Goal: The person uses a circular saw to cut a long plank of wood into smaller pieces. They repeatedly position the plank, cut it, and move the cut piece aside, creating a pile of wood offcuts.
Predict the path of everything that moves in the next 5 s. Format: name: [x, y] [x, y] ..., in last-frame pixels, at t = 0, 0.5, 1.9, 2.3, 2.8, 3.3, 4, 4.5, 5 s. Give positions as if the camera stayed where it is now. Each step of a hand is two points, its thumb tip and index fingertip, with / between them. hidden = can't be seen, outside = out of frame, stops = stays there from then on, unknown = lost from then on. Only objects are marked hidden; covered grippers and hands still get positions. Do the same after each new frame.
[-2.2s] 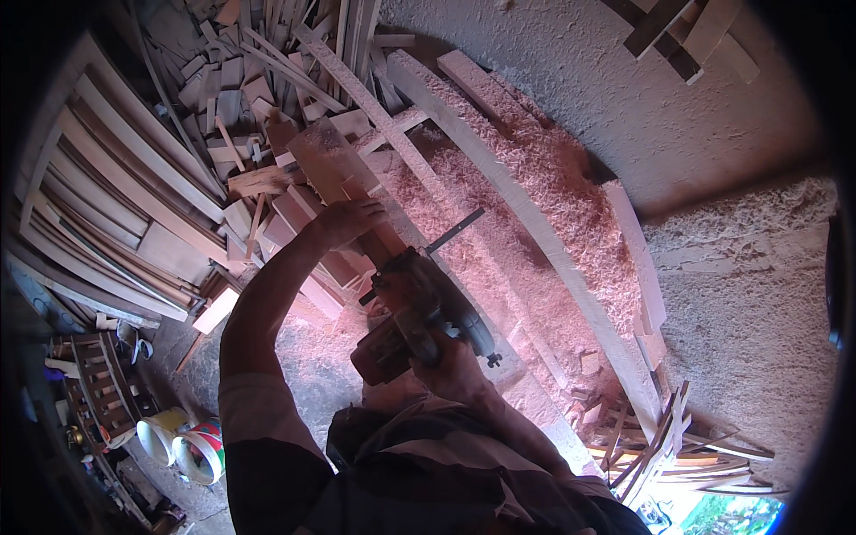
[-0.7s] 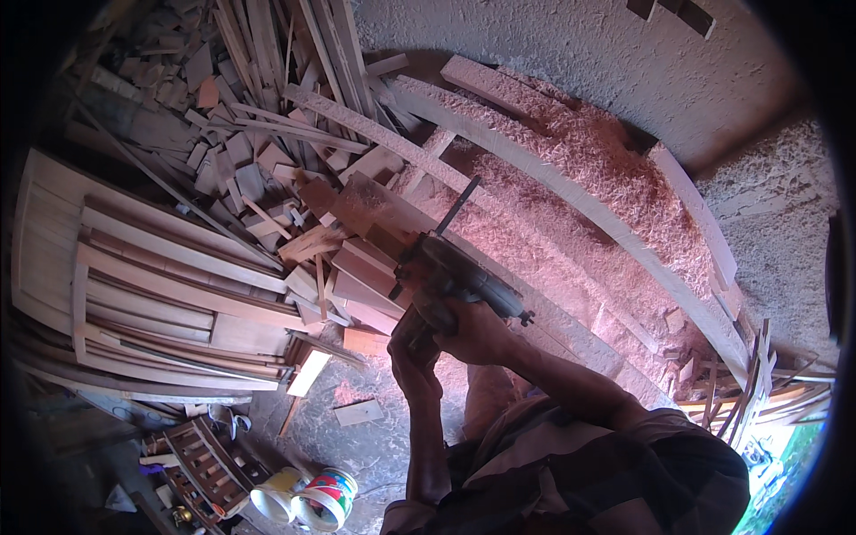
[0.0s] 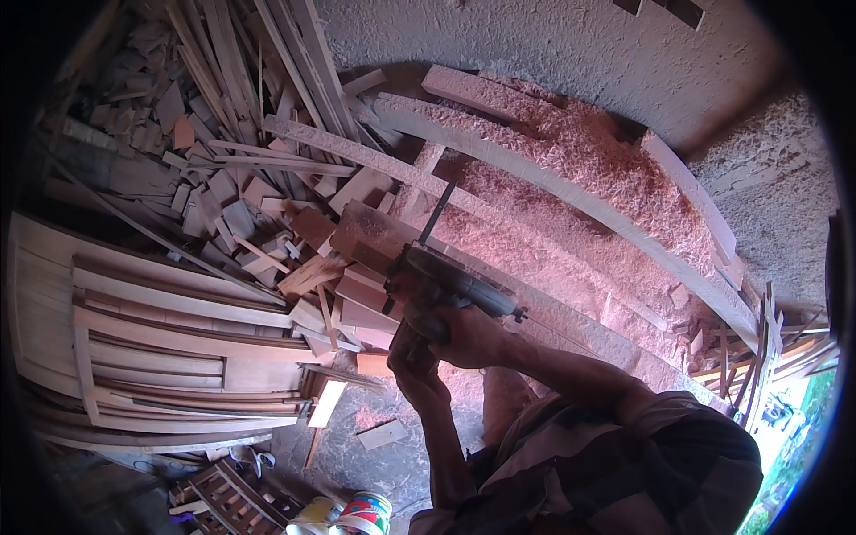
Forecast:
circular saw with guide fence: [431, 292] [410, 281] [690, 370] [699, 387] [695, 388] [693, 387] stops
short reddish wooden plank: [384, 263] [384, 263] [384, 263] [487, 311] [535, 335] [547, 325] [543, 331] [512, 320] [535, 329]
left hand: [388, 356]/[402, 331] [364, 343]/[378, 320] [530, 332]/[506, 323] [510, 291]/[469, 296] [558, 327]/[520, 323] [536, 336]/[525, 318] [518, 367]/[529, 325] [527, 329]/[512, 331] [561, 321]/[517, 325]
right hand: [436, 344]/[431, 322] [407, 330]/[403, 307] [672, 399]/[680, 382] [686, 405]/[692, 396] [679, 408]/[687, 394] [675, 409]/[683, 395] [665, 410]/[676, 394] [664, 411]/[678, 393] [673, 408]/[683, 390]

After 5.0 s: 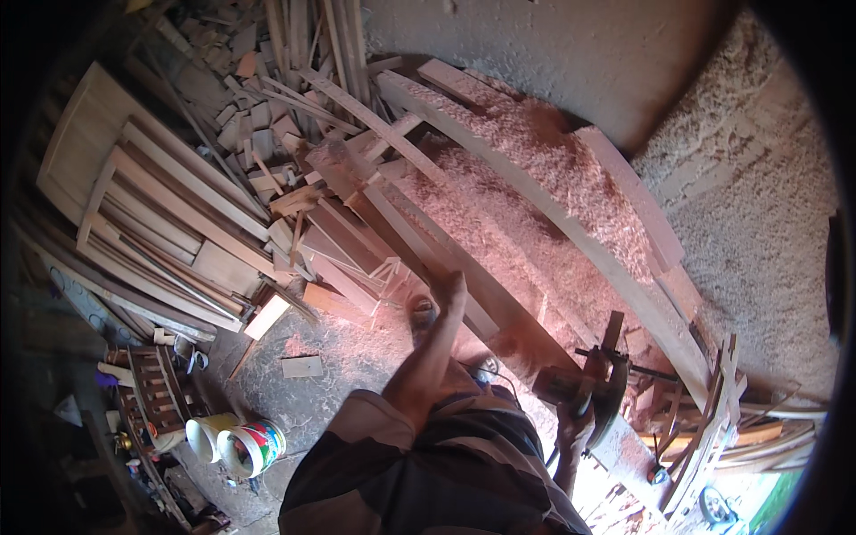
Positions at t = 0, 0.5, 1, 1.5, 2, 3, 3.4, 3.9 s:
circular saw with guide fence: [591, 385] [594, 385] [582, 373] [489, 339] [472, 329] [454, 313] [439, 293] [420, 274]
short reddish wooden plank: [431, 263] [413, 246] [407, 234] [404, 242] [409, 244] [397, 238] [389, 225] [381, 219]
left hand: [457, 265]/[417, 256] [431, 248]/[401, 241] [422, 230]/[392, 227] [421, 289]/[428, 237] [425, 281]/[438, 243] [411, 257]/[429, 240] [398, 249]/[416, 221] [383, 237]/[398, 207]
right hand: [562, 405]/[582, 392] [565, 407]/[580, 396] [571, 404]/[579, 391] [495, 389]/[498, 359] [472, 376]/[476, 347] [464, 360]/[462, 334] [446, 338]/[448, 317] [425, 318]/[428, 291]

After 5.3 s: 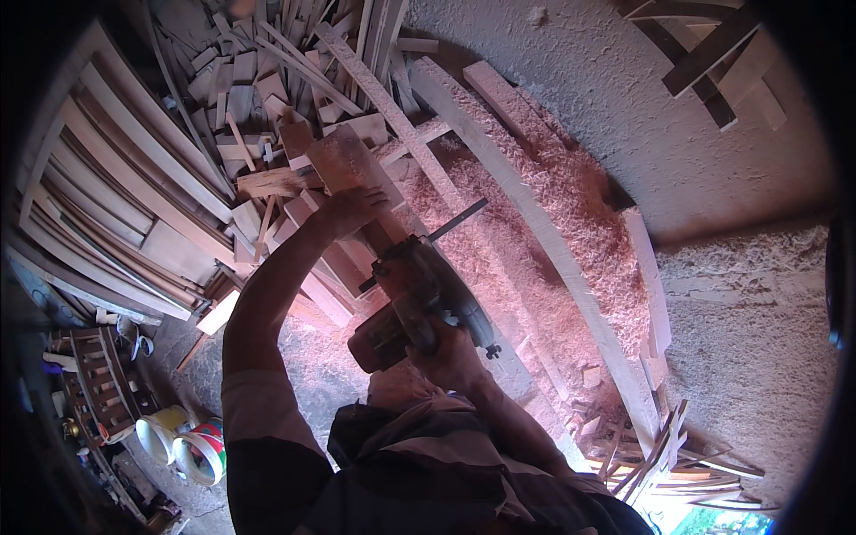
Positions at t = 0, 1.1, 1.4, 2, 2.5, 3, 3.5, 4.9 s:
circular saw with guide fence: [419, 297] [381, 243] [375, 233] [360, 213] [313, 150] [493, 264] [579, 443] [573, 465]
short reddish wooden plank: [385, 237] [341, 165] [341, 165] [341, 165] [341, 165] [341, 165] [341, 165] [415, 340]
left hand: [361, 240]/[388, 201] [309, 285]/[336, 273] [303, 275]/[328, 263] [290, 253]/[313, 243] [246, 203]/[263, 187] [386, 277]/[402, 259] [523, 445]/[543, 413] [391, 344]/[386, 320]
right hand: [409, 348]/[417, 322] [360, 291]/[370, 263] [354, 277]/[363, 251] [336, 248]/[345, 230] [300, 193]/[301, 167] [473, 324]/[489, 292] [562, 460]/[574, 451] [549, 463]/[565, 457]

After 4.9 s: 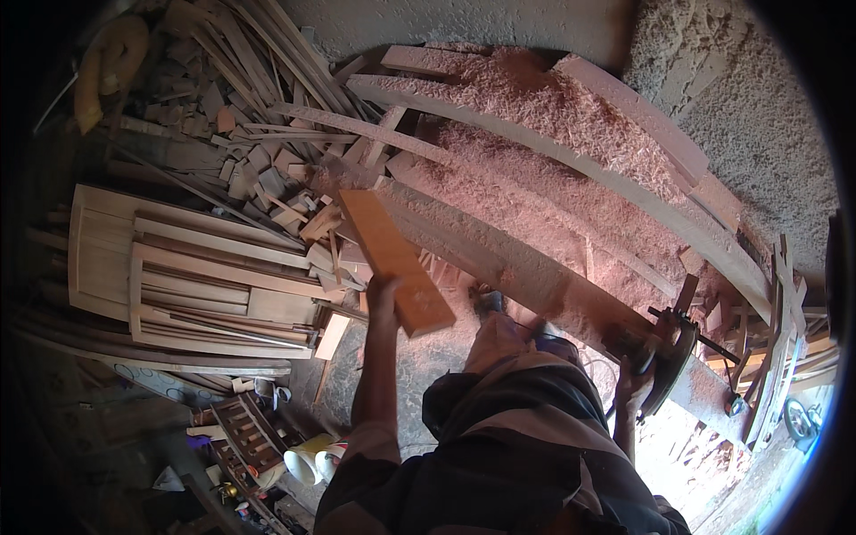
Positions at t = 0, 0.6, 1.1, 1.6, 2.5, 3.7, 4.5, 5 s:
short reddish wooden plank: [396, 261] [388, 298] [367, 239] stops
short reddish wooden plank: [635, 115] [635, 115] [635, 115] [635, 115] [636, 124] [479, 195] [443, 236] [454, 247]
left hand: [401, 279]/[398, 264] [393, 298]/[392, 300] [388, 258]/[375, 264] [471, 186]/[467, 178] [652, 162]/[648, 186] [468, 235]/[477, 242] [474, 260]/[460, 250] [492, 261]/[464, 254]
right hand: [626, 359]/[647, 347] [644, 360]/[659, 351] [648, 367]/[652, 364] [621, 367]/[643, 366] [601, 363]/[632, 349] [618, 369]/[644, 358] [626, 358]/[645, 353] [625, 361]/[647, 348]

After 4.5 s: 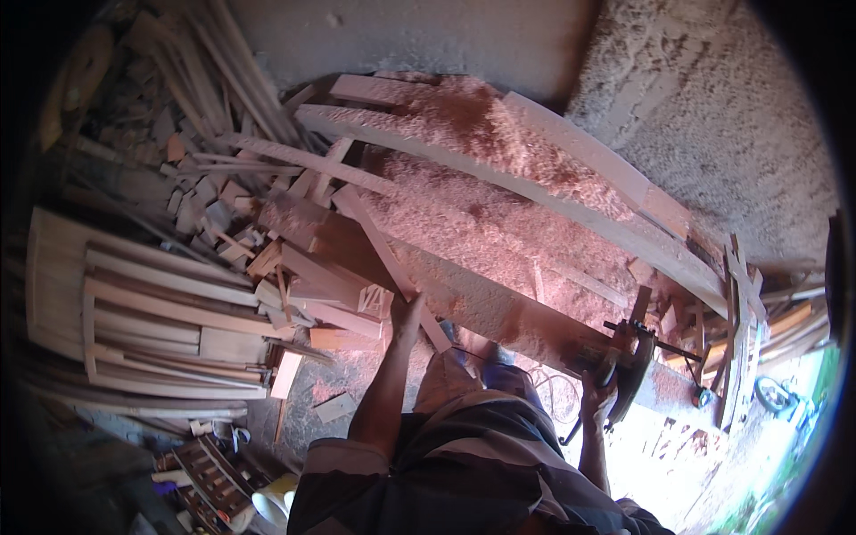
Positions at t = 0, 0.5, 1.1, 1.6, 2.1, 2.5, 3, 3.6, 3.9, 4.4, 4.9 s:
circular saw with guide fence: [621, 365] [619, 360] [618, 363] [563, 343] [471, 338] [464, 330] [467, 326] [446, 316] [426, 309] [404, 293] [382, 283]
short reddish wooden plank: [393, 270] [404, 280] [382, 260] [373, 255] [378, 271] [377, 266] [374, 266] [363, 263] [350, 259] [340, 254] [328, 251]
left hand: [425, 292]/[410, 283] [443, 292]/[414, 287] [401, 250]/[370, 259] [387, 283]/[359, 255] [411, 308]/[408, 256] [411, 296]/[408, 257] [409, 297]/[407, 258] [388, 282]/[396, 253] [375, 277]/[381, 247] [361, 270]/[363, 239] [346, 270]/[348, 233]
right hand: [586, 373]/[605, 365] [586, 375]/[606, 360] [589, 377]/[612, 360] [568, 390]/[573, 367] [494, 383]/[487, 353] [481, 375]/[479, 347] [486, 372]/[479, 343] [466, 361]/[461, 334] [449, 351]/[443, 326] [424, 336]/[418, 309] [397, 325]/[392, 297]

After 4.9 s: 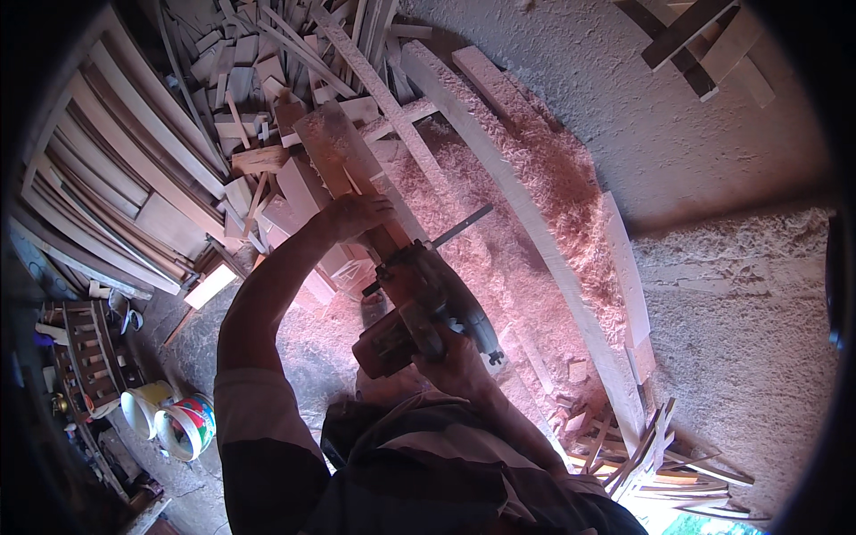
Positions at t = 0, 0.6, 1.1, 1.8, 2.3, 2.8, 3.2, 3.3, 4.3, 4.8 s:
circular saw with guide fence: [421, 302] [403, 275] [384, 246] [367, 220] [360, 202] [348, 185] [333, 168] [331, 165] [559, 387] [549, 444]
short reddish wooden plank: [383, 233] [373, 216] [354, 182] [312, 44] stops
left hand: [364, 245]/[392, 211] [352, 223]/[378, 193] [340, 205]/[349, 164] [298, 258]/[322, 247] [288, 237]/[314, 224] [278, 220]/[301, 209] [267, 204]/[288, 194] [262, 198]/[284, 188] [484, 399]/[506, 353] [492, 443]/[519, 418]
right hand: [417, 357]/[423, 322] [397, 330]/[403, 301] [372, 297]/[382, 269] [346, 264]/[355, 242] [333, 241]/[343, 221] [321, 219]/[329, 202] [306, 196]/[314, 181] [300, 188]/[308, 172] [534, 411]/[548, 400] [530, 458]/[543, 452]

